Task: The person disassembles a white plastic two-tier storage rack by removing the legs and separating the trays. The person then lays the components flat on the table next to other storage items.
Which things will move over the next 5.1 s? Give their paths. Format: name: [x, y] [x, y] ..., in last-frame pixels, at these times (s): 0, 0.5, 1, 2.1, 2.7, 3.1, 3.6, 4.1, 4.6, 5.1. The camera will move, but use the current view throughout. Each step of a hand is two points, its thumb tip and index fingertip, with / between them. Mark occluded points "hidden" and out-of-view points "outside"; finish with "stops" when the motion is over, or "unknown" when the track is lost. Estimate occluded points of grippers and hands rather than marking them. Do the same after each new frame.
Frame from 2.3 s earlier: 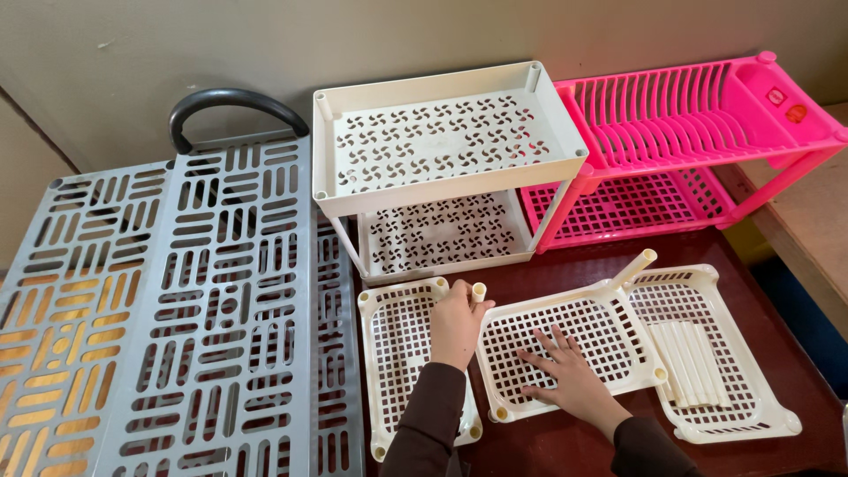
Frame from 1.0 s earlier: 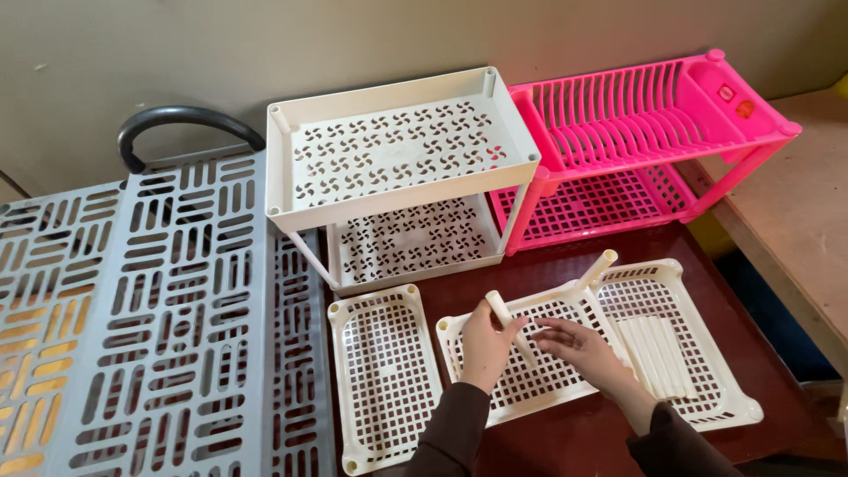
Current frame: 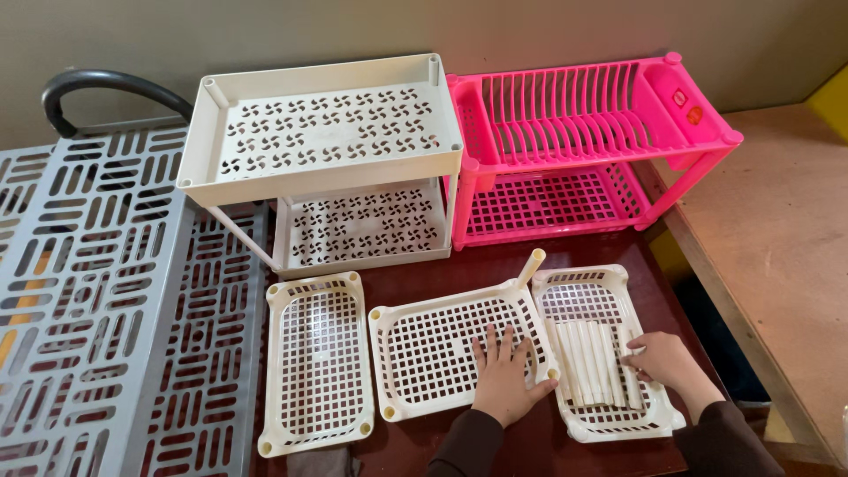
long white plastic rack leg: [529, 270] [529, 270] [534, 275] [535, 274] [533, 273] [535, 270] [535, 270] [537, 270] [536, 273] [535, 288]
left hand: [557, 382]/[524, 339] [551, 361]/[514, 327] [531, 272]/[536, 259] [537, 272]/[542, 255] [539, 272]/[539, 257] [548, 267]/[529, 262] [548, 271]/[527, 261] [542, 274]/[527, 266] [540, 276]/[538, 261] [551, 271]/[525, 272]
right hand: [622, 362]/[627, 349] [528, 330]/[538, 300] [531, 340]/[537, 306] [531, 337]/[539, 302] [530, 337]/[538, 302] [528, 334]/[540, 303] [531, 338]/[540, 305] [531, 338]/[540, 305] [532, 341]/[541, 309] [529, 336]/[545, 314]

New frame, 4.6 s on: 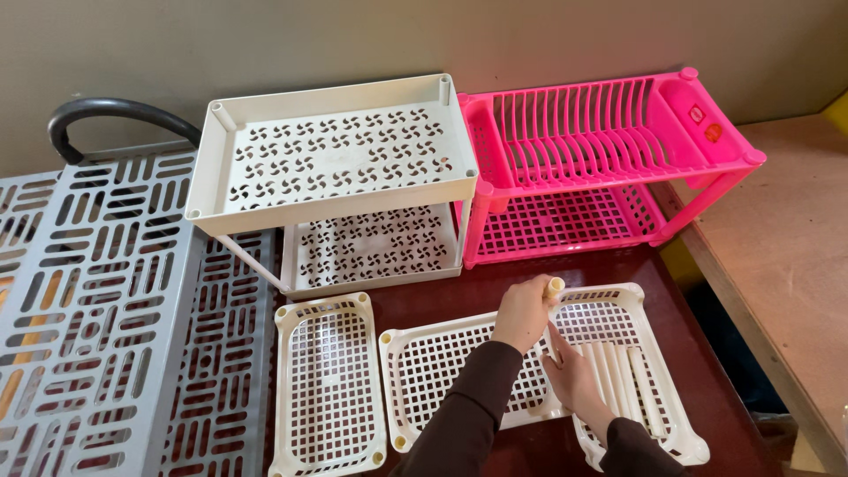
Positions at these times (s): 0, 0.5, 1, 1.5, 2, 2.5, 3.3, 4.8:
white plastic lattice tray: [469, 374] [469, 374] [469, 374] [469, 374] [469, 374] [469, 374] [469, 374] [498, 349]
long white plastic rack leg: [551, 293] [551, 309] [606, 354] [661, 392] [661, 376] [664, 378] [660, 375] hidden
left hand: [557, 297]/[555, 282] [569, 294]/[541, 294] [619, 334]/[597, 332] [664, 443]/[624, 366] [667, 443]/[606, 374] [619, 434]/[619, 379] [653, 453]/[628, 385] [424, 430]/[413, 394]
right hand: [546, 360]/[555, 326] [544, 356]/[559, 332] [624, 408]/[604, 353] [668, 404]/[675, 386] [651, 397]/[663, 358] [661, 428]/[663, 347] [662, 430]/[661, 348] [579, 389]/[580, 332]

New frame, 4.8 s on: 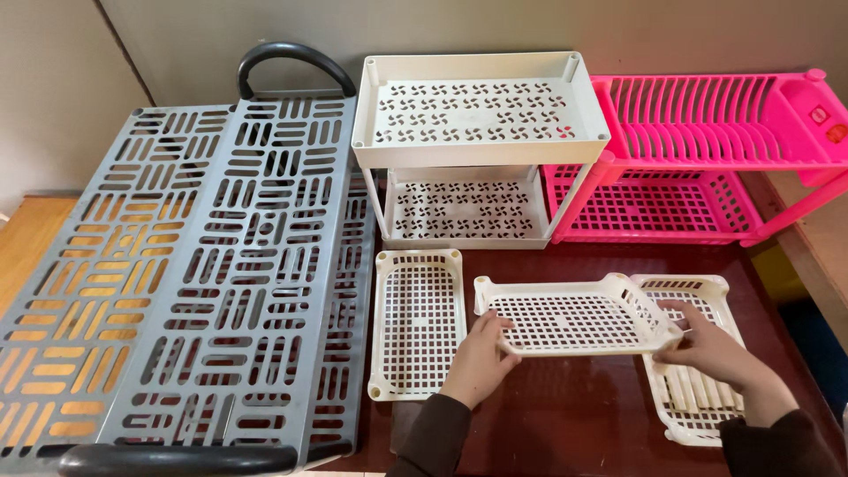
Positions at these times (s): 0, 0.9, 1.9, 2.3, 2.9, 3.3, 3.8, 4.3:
white plastic lattice tray: [570, 319] [559, 316] [550, 327] stops
short white plastic rack foot: hidden [489, 370] [486, 362] [485, 358] [486, 362] [488, 345] [525, 342] [657, 316]
left hand: [515, 358]/[507, 328] [516, 320]/[477, 277] [490, 369]/[494, 342] [489, 364]/[479, 357] [493, 369]/[481, 357] [500, 346]/[477, 343] [522, 334]/[518, 327] [596, 365]/[575, 323]
right hand: [657, 355]/[662, 307] [608, 308]/[650, 266] [510, 359]/[509, 317] [513, 360]/[512, 322] [514, 361]/[512, 323] [515, 363]/[515, 324] [541, 342]/[537, 325] [653, 312]/[649, 306]

